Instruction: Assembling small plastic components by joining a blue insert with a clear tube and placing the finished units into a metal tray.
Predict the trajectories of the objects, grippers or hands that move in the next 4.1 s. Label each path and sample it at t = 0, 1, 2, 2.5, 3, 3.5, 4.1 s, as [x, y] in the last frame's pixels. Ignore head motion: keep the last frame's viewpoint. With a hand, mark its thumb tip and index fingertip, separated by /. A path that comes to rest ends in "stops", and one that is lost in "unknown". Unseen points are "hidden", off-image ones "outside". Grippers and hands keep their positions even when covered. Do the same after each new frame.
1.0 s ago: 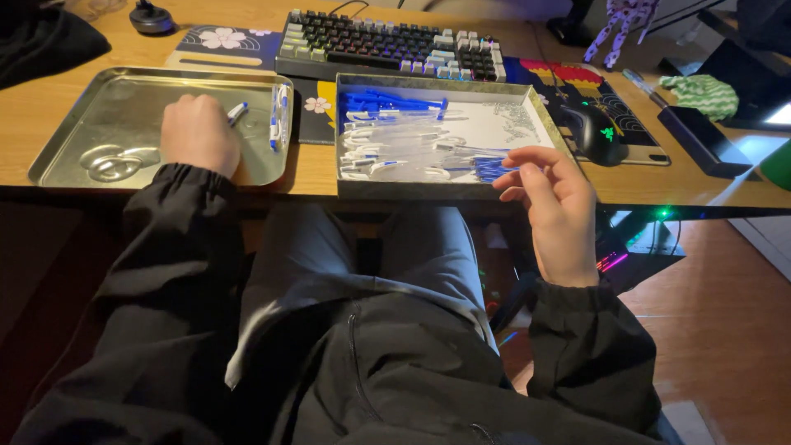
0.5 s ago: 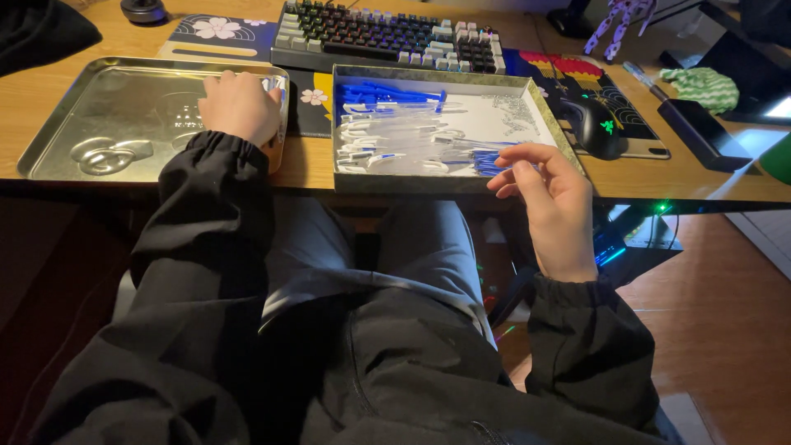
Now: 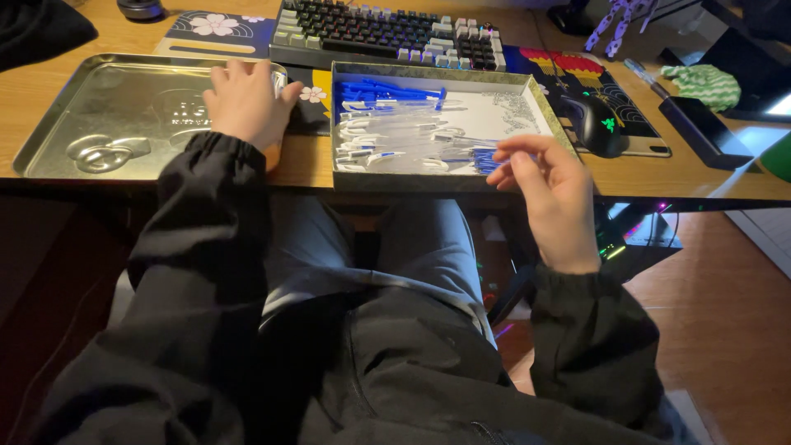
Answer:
clear pen barrel with white clip: hidden [414, 48] [380, 207] [366, 184] [372, 199] [374, 198] [381, 199]
small metal spring: hidden hidden hidden [500, 96] [479, 124] [404, 185] hidden
left hand: [300, 80]/[269, 68] [299, 162]/[307, 143] [390, 191]/[370, 214] [382, 193]/[379, 201] [389, 204]/[387, 192] [392, 202]/[393, 188] [398, 206]/[393, 194]
right hand: [516, 152]/[499, 145] [449, 82]/[442, 79] [514, 104]/[506, 114] [508, 95]/[503, 96] [479, 116]/[479, 102] [407, 180]/[409, 162] [404, 197]/[407, 182]

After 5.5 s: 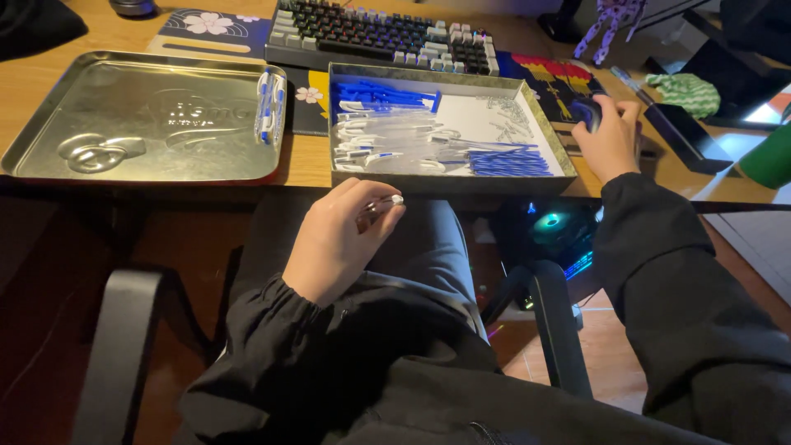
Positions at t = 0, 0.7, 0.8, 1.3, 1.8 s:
right hand: [581, 127]/[594, 101] [588, 96]/[595, 85] [565, 101]/[557, 104] [490, 166]/[494, 154] [477, 150]/[463, 148]

